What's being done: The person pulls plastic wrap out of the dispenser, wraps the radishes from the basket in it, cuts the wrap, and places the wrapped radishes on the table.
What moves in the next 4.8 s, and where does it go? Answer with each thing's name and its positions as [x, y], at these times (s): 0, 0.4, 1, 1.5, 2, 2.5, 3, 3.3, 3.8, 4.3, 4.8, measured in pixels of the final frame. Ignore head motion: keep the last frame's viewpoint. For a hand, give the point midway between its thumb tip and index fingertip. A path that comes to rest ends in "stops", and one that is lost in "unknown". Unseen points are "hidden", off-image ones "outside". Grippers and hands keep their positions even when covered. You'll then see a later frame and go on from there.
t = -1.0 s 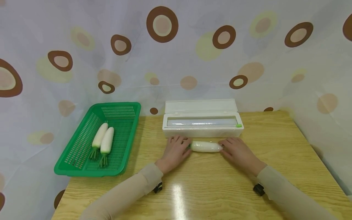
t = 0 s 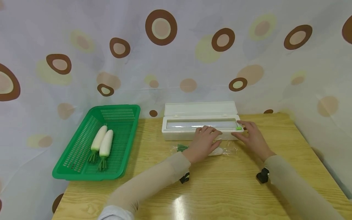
left hand: [224, 136] [240, 128] [244, 128] [244, 128] [241, 128] [238, 128] [237, 128] [236, 128] [233, 128] [230, 128] [229, 128]

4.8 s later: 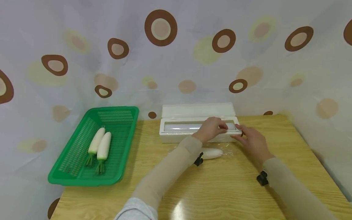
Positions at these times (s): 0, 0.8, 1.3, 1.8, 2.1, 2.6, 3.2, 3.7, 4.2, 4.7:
white radish with green stems: [207, 153] [207, 153] [207, 153] [207, 153] [207, 153] [207, 153] [207, 153] [207, 153] [200, 157] [200, 156]
sheet of clear plastic wrap: [208, 149] [208, 149] [208, 149] [208, 149] [208, 149] [208, 149] [208, 149] [208, 149] [202, 151] [202, 151]
left hand: [229, 130] [208, 130] [190, 130] [170, 130] [169, 130] [169, 130] [169, 129] [173, 132] [197, 150] [198, 150]
right hand: [235, 131] [235, 130] [235, 130] [235, 130] [235, 130] [235, 131] [235, 130] [237, 134] [219, 150] [218, 152]

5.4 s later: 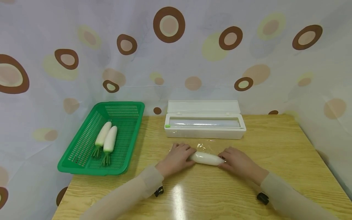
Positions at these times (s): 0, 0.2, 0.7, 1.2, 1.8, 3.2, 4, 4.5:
white radish with green stems: [205, 158] [205, 164] [206, 172] [205, 170] [204, 169] [204, 160] [203, 155] [202, 164]
sheet of clear plastic wrap: [206, 154] [206, 159] [206, 167] [205, 165] [205, 164] [205, 159] [204, 155] [203, 164]
left hand: [199, 155] [200, 161] [199, 170] [199, 169] [198, 166] [201, 157] [200, 151] [199, 158]
right hand: [221, 159] [222, 164] [223, 170] [219, 169] [220, 166] [219, 158] [219, 154] [219, 162]

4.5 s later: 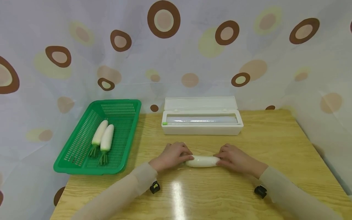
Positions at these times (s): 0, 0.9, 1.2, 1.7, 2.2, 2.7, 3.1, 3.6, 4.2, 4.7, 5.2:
white radish with green stems: [200, 161] [200, 158] [200, 158] [200, 158] [200, 158] [200, 157] [200, 157] [202, 161] [202, 154] stops
sheet of clear plastic wrap: [201, 161] [201, 158] [201, 158] [201, 158] [201, 158] [201, 157] [201, 157] [203, 161] [203, 154] stops
right hand: [217, 158] [219, 155] [220, 156] [221, 155] [225, 155] [221, 153] [218, 155] [221, 159] [222, 153] [226, 150] [222, 149]

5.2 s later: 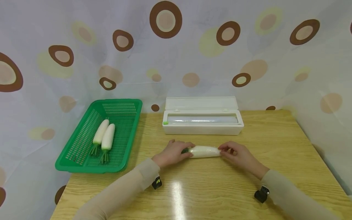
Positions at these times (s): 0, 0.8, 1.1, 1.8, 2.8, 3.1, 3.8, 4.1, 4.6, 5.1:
left hand: [198, 149] [199, 147] [199, 148] [199, 148] [200, 148] [200, 147] [201, 152] [189, 153] [181, 153] [180, 150]

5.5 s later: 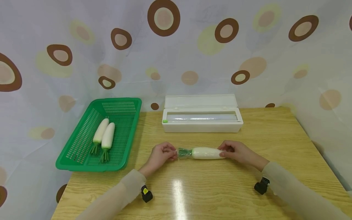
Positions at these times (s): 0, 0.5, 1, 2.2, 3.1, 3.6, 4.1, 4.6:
white radish with green stems: [206, 153] [205, 154] [205, 154] [205, 156] [210, 150] [256, 128] [285, 120] [283, 121]
sheet of clear plastic wrap: [203, 153] [203, 154] [203, 154] [204, 157] [208, 150] [254, 127] [284, 119] [282, 120]
right hand: [222, 151] [221, 150] [220, 150] [216, 151] [219, 148] [265, 132] [289, 127] [289, 126]

